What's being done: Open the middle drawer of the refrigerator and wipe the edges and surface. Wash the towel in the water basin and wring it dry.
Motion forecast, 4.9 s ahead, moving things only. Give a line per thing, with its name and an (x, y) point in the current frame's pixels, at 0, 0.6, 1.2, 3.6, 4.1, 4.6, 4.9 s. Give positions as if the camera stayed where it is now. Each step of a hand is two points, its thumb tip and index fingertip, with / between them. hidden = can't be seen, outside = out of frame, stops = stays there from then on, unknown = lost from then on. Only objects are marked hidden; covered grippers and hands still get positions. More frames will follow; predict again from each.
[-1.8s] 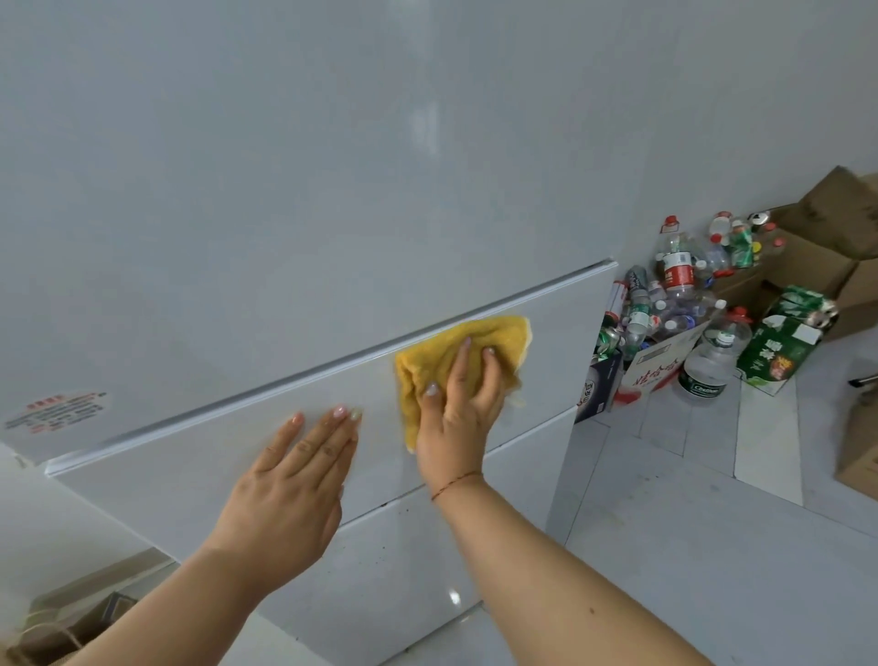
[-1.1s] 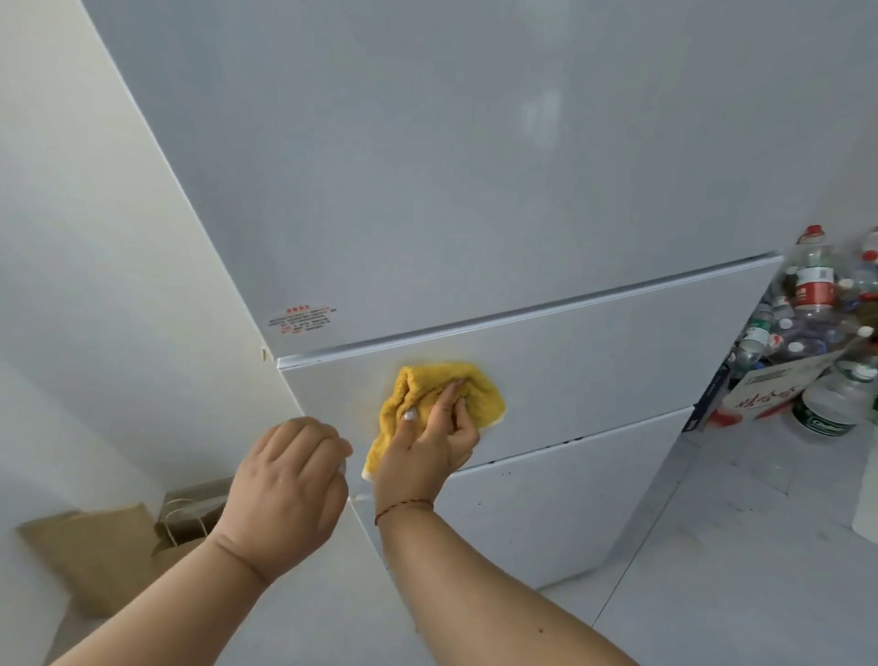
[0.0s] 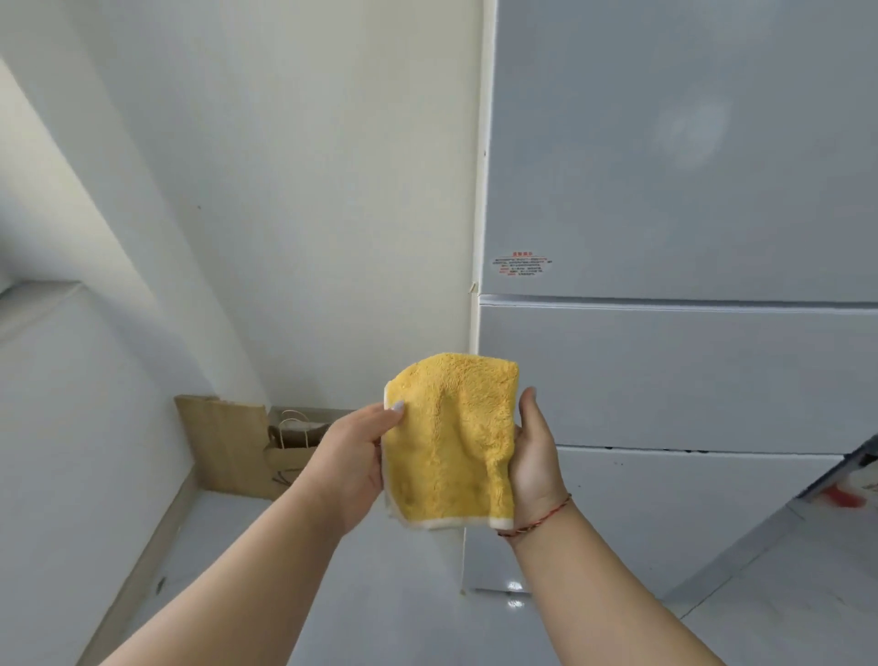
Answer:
yellow towel: (451, 439) (281, 543) outside outside outside outside outside
left hand: (401, 409)/(424, 420) (202, 570)/(163, 568) outside unknown
right hand: (526, 386)/(446, 391) (317, 453)/(243, 506) outside outside outside outside outside

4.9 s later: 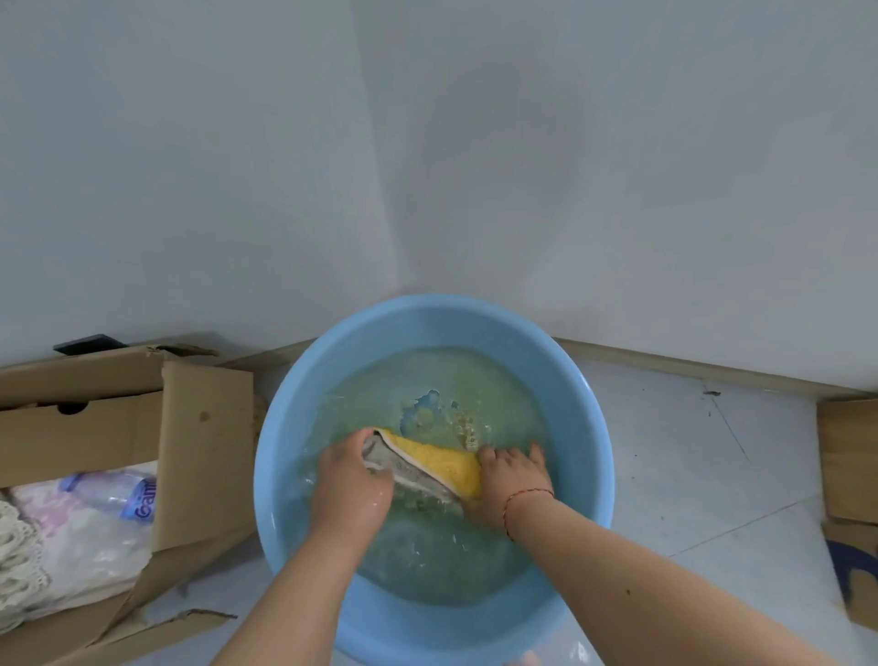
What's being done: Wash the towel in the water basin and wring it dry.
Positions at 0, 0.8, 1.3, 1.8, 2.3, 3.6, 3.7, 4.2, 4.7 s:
yellow towel: (428, 468) (444, 439) (433, 452) (427, 466) hidden (454, 448) (461, 424) (484, 418) (664, 500)
left hand: (377, 471)/(376, 428) (425, 389)/(457, 382) (399, 383)/(439, 353) (407, 427)/(408, 416) (388, 340)/(445, 326) (455, 390)/(441, 404) (479, 370)/(443, 404) (460, 406)/(463, 362) (691, 490)/(639, 495)
right hand: (462, 493)/(485, 460) (420, 440)/(401, 444) unknown

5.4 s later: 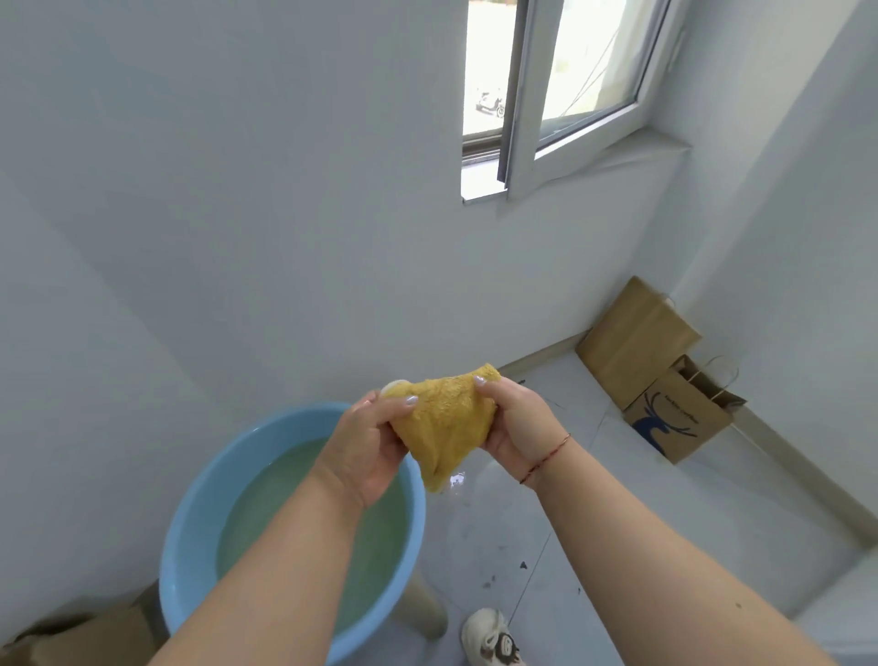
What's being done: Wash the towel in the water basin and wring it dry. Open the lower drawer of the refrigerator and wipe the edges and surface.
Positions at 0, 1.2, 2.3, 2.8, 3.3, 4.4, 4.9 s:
yellow towel: (443, 417) outside outside outside hidden outside outside
left hand: (426, 404)/(421, 398) outside outside outside outside outside outside
right hand: (469, 387)/(453, 386) outside outside outside unknown

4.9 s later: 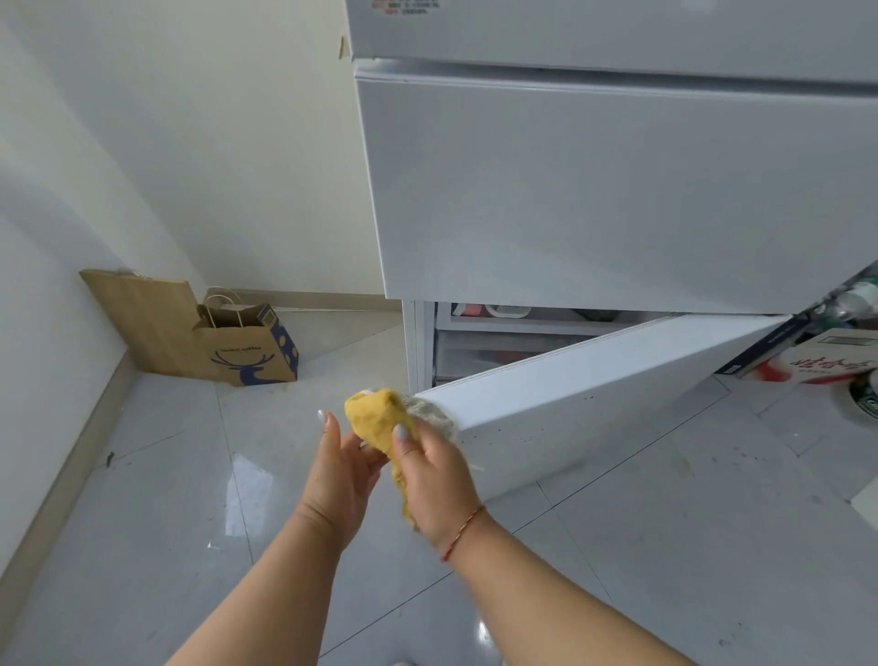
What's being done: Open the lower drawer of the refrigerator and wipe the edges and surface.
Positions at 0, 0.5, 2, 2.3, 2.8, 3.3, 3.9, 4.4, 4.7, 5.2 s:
yellow towel: (392, 428) (500, 386) (730, 352) (791, 343) (782, 353) (625, 343) (450, 371) (450, 360) (462, 346) (464, 334)
white speckled refrigerator door: (583, 426) (601, 425) (598, 421) (596, 418) (591, 417) (574, 422) (577, 402) (564, 393) (565, 382) (561, 373)
left hand: (329, 409)/(399, 417) (387, 357)/(425, 369) (433, 374)/(433, 390) (433, 370)/(433, 389) (439, 361)/(445, 383) (390, 348)/(426, 366) (338, 374)/(385, 395) (345, 366)/(383, 389) (344, 342)/(378, 365) (365, 322)/(389, 335)
right hand: (389, 418)/(370, 419) (552, 336)/(512, 339) (755, 351)/(712, 338) (815, 347)/(786, 350) (837, 335)/(824, 320) (600, 361)/(577, 333) (428, 384)/(407, 373) (440, 372)/(416, 362) (459, 360)/(437, 344) (466, 337)/(451, 326)

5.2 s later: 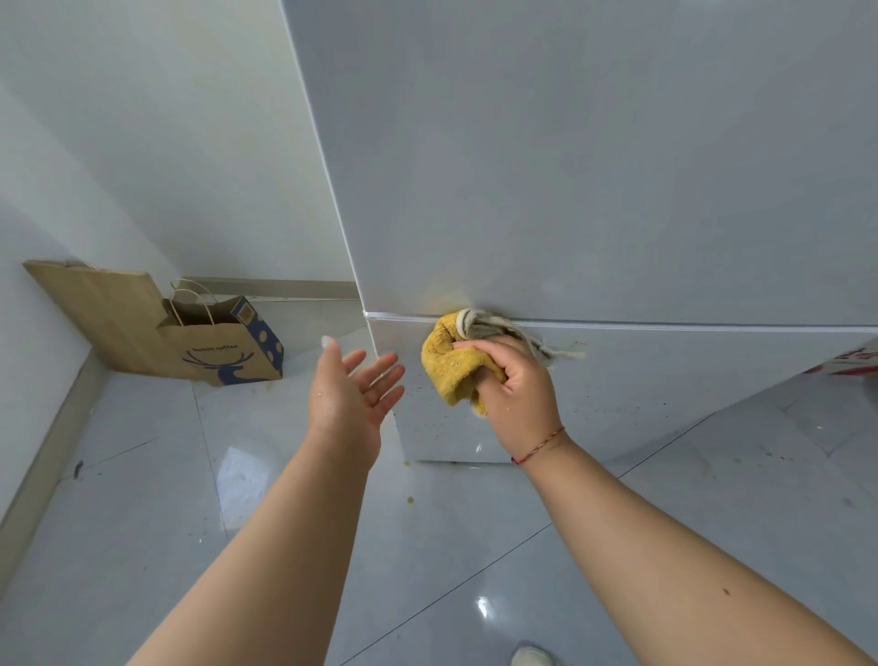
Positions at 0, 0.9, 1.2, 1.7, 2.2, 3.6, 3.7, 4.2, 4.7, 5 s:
yellow towel: (469, 357) (467, 452) (462, 440) (468, 452) (504, 461) (465, 341) (439, 338) (435, 377) (587, 365) (718, 374)
white speckled refrigerator door: (590, 395) (550, 425) stops
left hand: (337, 340)/(372, 352) (441, 430)/(464, 435) (439, 420)/(457, 413) (460, 432)/(440, 427) (494, 431)/(479, 430) (335, 360)/(373, 310) (321, 353)/(360, 310) (353, 385)/(368, 344) (491, 415)/(489, 352) (499, 402)/(491, 350)
right hand: (471, 361)/(451, 347) (500, 407)/(471, 410) (499, 402)/(499, 422) (484, 450)/(503, 411) (544, 413)/(554, 403) (415, 349)/(445, 314) (389, 353)/(401, 315) (421, 392)/(397, 373) (539, 371)/(556, 346) (676, 358)/(741, 340)

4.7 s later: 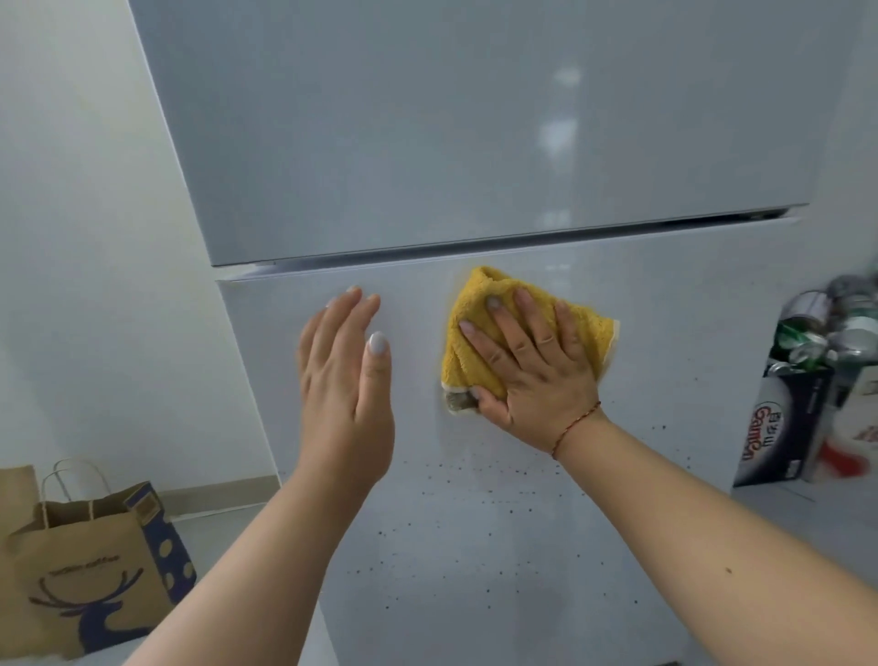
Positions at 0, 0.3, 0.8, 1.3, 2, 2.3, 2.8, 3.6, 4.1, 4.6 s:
yellow towel: (519, 338) (674, 311) (498, 322) (768, 275) (521, 401) (388, 417) (360, 482) (697, 430) (593, 485) (389, 493)
left hand: (371, 337)/(371, 292) (385, 331)/(378, 302) (426, 329)/(390, 276) (465, 340)/(413, 289) (360, 331)/(391, 294) (317, 318)/(381, 306) (322, 325)/(376, 310) (358, 344)/(387, 320) (355, 346)/(386, 321) (324, 365)/(361, 340)
right hand: (470, 376)/(469, 313) (616, 306)/(671, 266) (438, 366)/(447, 296) (713, 266)/(781, 227) (471, 382)/(534, 360) (347, 441)/(355, 382) (358, 519)/(319, 485) (676, 410)/(724, 393) (578, 460)/(623, 466) (356, 517)/(341, 469)

